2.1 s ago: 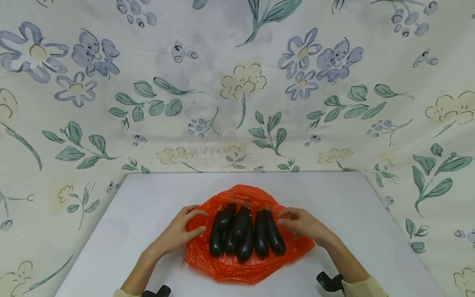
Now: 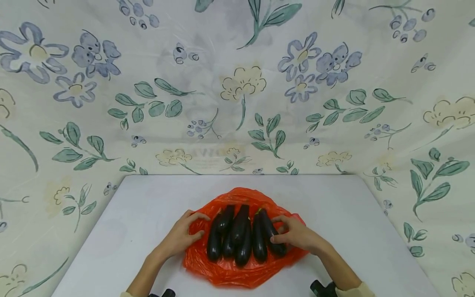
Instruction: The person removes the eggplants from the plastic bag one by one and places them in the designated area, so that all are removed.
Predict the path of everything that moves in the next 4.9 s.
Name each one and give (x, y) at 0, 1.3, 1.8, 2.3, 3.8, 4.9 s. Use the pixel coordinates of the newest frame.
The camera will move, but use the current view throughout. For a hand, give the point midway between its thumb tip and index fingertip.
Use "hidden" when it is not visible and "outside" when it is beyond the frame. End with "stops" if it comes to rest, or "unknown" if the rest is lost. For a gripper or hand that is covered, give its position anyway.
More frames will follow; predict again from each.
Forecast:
dark purple eggplant: (272, 233) (281, 215) (290, 199) (296, 195) (292, 199) (295, 199)
right hand: (258, 229) (269, 212) (277, 197) (283, 192) (280, 198) (285, 198)

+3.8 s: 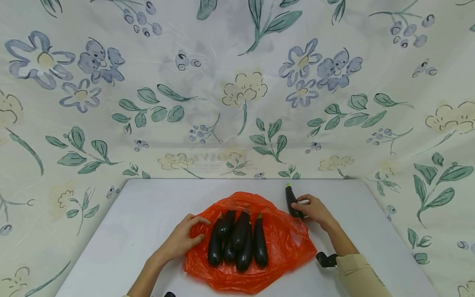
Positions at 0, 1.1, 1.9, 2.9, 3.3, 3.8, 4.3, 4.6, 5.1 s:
right hand: (282, 202) (287, 202) (285, 196) (262, 211) (255, 221) (248, 234) stops

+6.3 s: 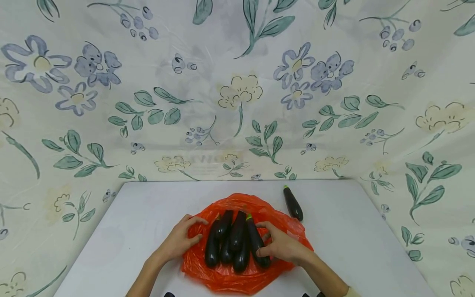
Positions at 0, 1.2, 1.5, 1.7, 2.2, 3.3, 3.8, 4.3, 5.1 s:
dark purple eggplant: (258, 243) (260, 236) (260, 235) (260, 234) (264, 230) (278, 214) (288, 206) (296, 199) (305, 198)
right hand: (244, 238) (246, 231) (247, 230) (248, 230) (252, 226) (266, 212) (276, 204) (285, 197) (294, 197)

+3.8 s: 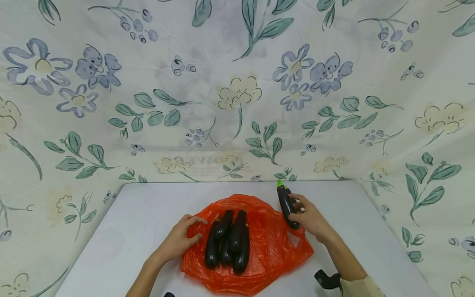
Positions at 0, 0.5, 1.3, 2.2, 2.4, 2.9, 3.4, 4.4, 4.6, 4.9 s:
dark purple eggplant: (287, 206) (295, 200) (304, 198) (303, 204) (303, 204) (302, 204) (301, 204) (297, 201) stops
right hand: (276, 205) (285, 198) (294, 198) (294, 202) (293, 202) (293, 201) (295, 201) (281, 191) (274, 195) (268, 200)

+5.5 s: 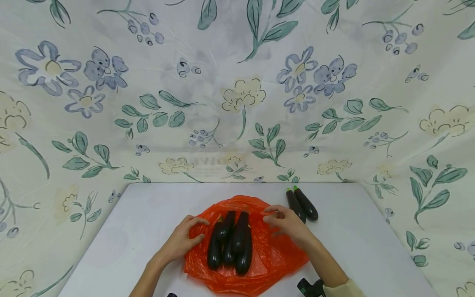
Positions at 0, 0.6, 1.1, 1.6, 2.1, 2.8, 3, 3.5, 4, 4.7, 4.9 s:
dark purple eggplant: (240, 233) (240, 233) (240, 233) (245, 239) (249, 240) (254, 239) (256, 239) (259, 236) (266, 225) (279, 212) (282, 209)
right hand: (252, 213) (234, 221) (227, 224) (230, 230) (231, 233) (237, 232) (238, 231) (242, 227) (250, 217) (262, 205) (266, 201)

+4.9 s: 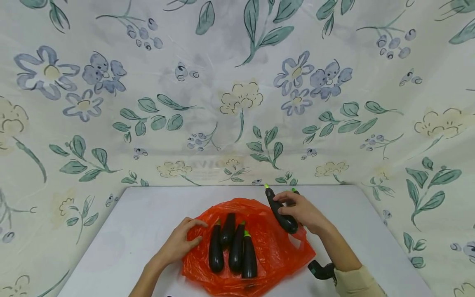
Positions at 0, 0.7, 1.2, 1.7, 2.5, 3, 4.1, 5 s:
dark purple eggplant: (281, 211) (294, 204) (303, 204) (309, 201) (313, 202) stops
right hand: (264, 203) (279, 196) (289, 194) (296, 193) (301, 197) stops

